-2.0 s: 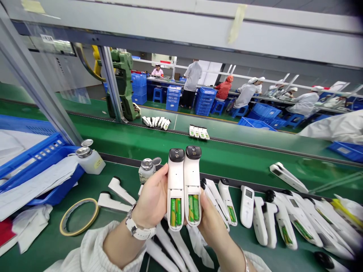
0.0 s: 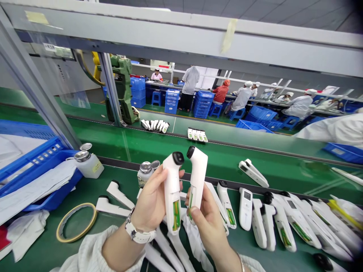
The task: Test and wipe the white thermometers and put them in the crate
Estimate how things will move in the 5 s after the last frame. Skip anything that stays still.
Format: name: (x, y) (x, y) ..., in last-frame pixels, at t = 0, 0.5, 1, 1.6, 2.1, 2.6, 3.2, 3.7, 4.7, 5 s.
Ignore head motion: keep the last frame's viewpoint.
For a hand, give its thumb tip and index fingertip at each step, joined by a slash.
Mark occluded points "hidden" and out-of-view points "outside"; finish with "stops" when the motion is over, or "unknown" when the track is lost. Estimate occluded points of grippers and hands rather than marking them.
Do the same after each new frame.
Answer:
white thermometer: (172, 192) (158, 179) (150, 178) (151, 179) (153, 181) (127, 176) (114, 168) (150, 177) (147, 175) (144, 175)
white thermometer: (196, 182) (178, 190) (173, 194) (174, 194) (175, 194) (152, 199) (142, 195) (170, 203) (154, 214) (151, 216)
pair of white thermometers: (254, 173) (254, 173) (254, 173) (254, 173) (254, 173) (212, 164) (273, 204) outside hidden hidden
white wiping cloth: (194, 240) (194, 240) (194, 240) (194, 240) (194, 240) (194, 240) (194, 240) (194, 240) (177, 210) (180, 208)
left hand: (170, 169)/(175, 162) (169, 171)/(149, 150) (157, 168)/(142, 150) (169, 174)/(145, 150) (162, 170)/(149, 153) (140, 166)/(124, 147) (138, 164)/(117, 144) (163, 176)/(149, 153) (167, 181)/(152, 152) (165, 182)/(150, 153)
right hand: (193, 203)/(193, 180) (179, 223)/(181, 189) (171, 229)/(180, 192) (172, 225)/(181, 188) (174, 226)/(182, 189) (209, 162)/(210, 159) (281, 224)/(279, 216) outside (182, 203)/(169, 196) (186, 203)/(171, 195)

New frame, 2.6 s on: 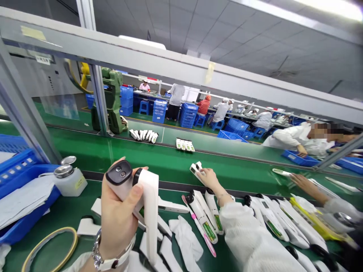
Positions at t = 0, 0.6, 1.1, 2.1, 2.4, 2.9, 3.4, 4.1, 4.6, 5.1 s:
white thermometer: (125, 190) (113, 183) (147, 189) (145, 188) (142, 188) (147, 198) (143, 186) (142, 185) (67, 184) outside
white thermometer: (150, 212) (141, 208) (167, 214) (153, 227) (150, 229) (155, 241) (152, 228) (152, 227) (85, 227) outside
pair of white thermometers: (200, 173) (251, 206) outside hidden hidden hidden hidden hidden hidden hidden
white wiping cloth: (186, 240) (186, 240) (186, 240) (173, 220) (176, 218) (184, 214) (185, 229) (186, 243) (186, 236) (186, 235)
left hand: (139, 179)/(120, 161) (137, 178)/(116, 159) (160, 188)/(145, 166) (165, 193)/(148, 165) (163, 194)/(147, 166) (170, 201)/(152, 171) (157, 184)/(151, 170) (155, 183)/(148, 169) (73, 174)/(82, 158) (12, 235)/(24, 216)
right hand: (197, 171)/(197, 167) (258, 223)/(256, 216) outside (178, 212)/(167, 207) (182, 211)/(170, 206) (187, 217)/(176, 211) unknown

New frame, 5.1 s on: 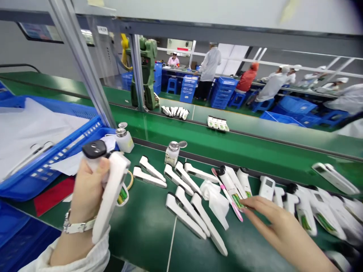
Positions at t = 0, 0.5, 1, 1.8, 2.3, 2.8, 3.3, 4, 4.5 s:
white thermometer: (102, 166) outside outside outside outside outside outside outside (265, 256)
white thermometer: (111, 195) (184, 248) (192, 261) outside outside outside outside outside outside
left hand: (113, 155)/(113, 149) (267, 262)/(252, 242) outside outside outside outside outside outside/(284, 254) outside/(272, 236)
right hand: (245, 209)/(239, 207) outside outside outside outside outside outside outside outside

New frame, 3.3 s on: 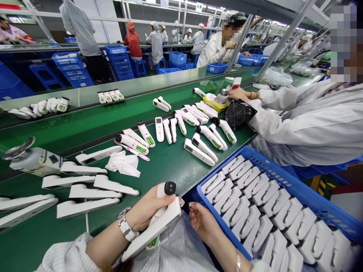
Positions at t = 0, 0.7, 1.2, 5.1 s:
white thermometer: (161, 209) (135, 180) (127, 174) hidden
white thermometer: (154, 228) (169, 209) (166, 212) outside
bunch of white thermometers: (162, 104) (162, 104) (162, 104) (133, 110)
small piece of masking tape: (181, 202) (158, 178) (153, 165) hidden
left hand: (178, 195)/(178, 189) (151, 173)/(142, 161) (146, 169)/(134, 156) unknown
right hand: (190, 197)/(187, 202) (163, 180)/(161, 183) (155, 172)/(160, 168) (130, 113)/(133, 111)

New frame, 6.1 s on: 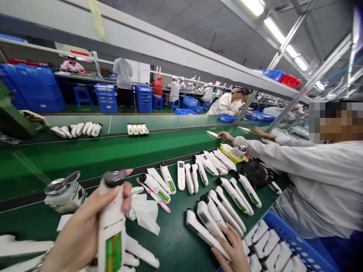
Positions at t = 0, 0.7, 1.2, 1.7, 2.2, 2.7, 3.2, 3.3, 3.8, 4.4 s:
white thermometer: (112, 223) (84, 209) (90, 198) (93, 199) (101, 191) (106, 193) (83, 191) (60, 189) (68, 187) (86, 186)
bunch of white thermometers: (213, 220) (184, 198) stops
white thermometer: (205, 234) (164, 211) (123, 189) (125, 190) (122, 178) (126, 182) (110, 187) (93, 182) (98, 180) (108, 175)
white wiping cloth: (145, 212) (145, 212) (145, 212) (145, 212) (145, 212) (145, 212) (145, 212) (150, 217) (138, 185) (134, 190)
left hand: (121, 189)/(128, 175) (70, 171)/(102, 158) (81, 168)/(93, 167) (87, 168)/(103, 159) (111, 170)/(110, 162) (114, 171)/(113, 163) (85, 164)/(93, 160) (62, 162)/(73, 158) (80, 164)/(78, 157) (103, 166)/(91, 160)

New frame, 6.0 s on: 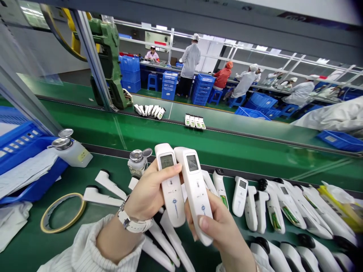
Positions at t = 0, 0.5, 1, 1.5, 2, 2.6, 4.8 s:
white thermometer: (171, 186) (159, 170) (166, 167) (164, 166) (158, 164) (173, 185) (164, 188)
white thermometer: (197, 195) (175, 185) (176, 189) (176, 188) (169, 183) (192, 182) (181, 190)
white wiping cloth: hidden (195, 202) (194, 201) (168, 239) (159, 240) (187, 244) (187, 244)
left hand: (181, 162)/(183, 161) (177, 158)/(168, 146) (183, 162)/(176, 154) (181, 159)/(173, 152) (172, 153)/(165, 146) (178, 157)/(180, 157) (152, 148)/(182, 156)
right hand: (198, 219)/(184, 198) (194, 202)/(191, 194) (208, 182)/(204, 176) (182, 218)/(174, 219) (169, 259)/(163, 263) (185, 201)/(184, 181) (170, 230)/(191, 182)

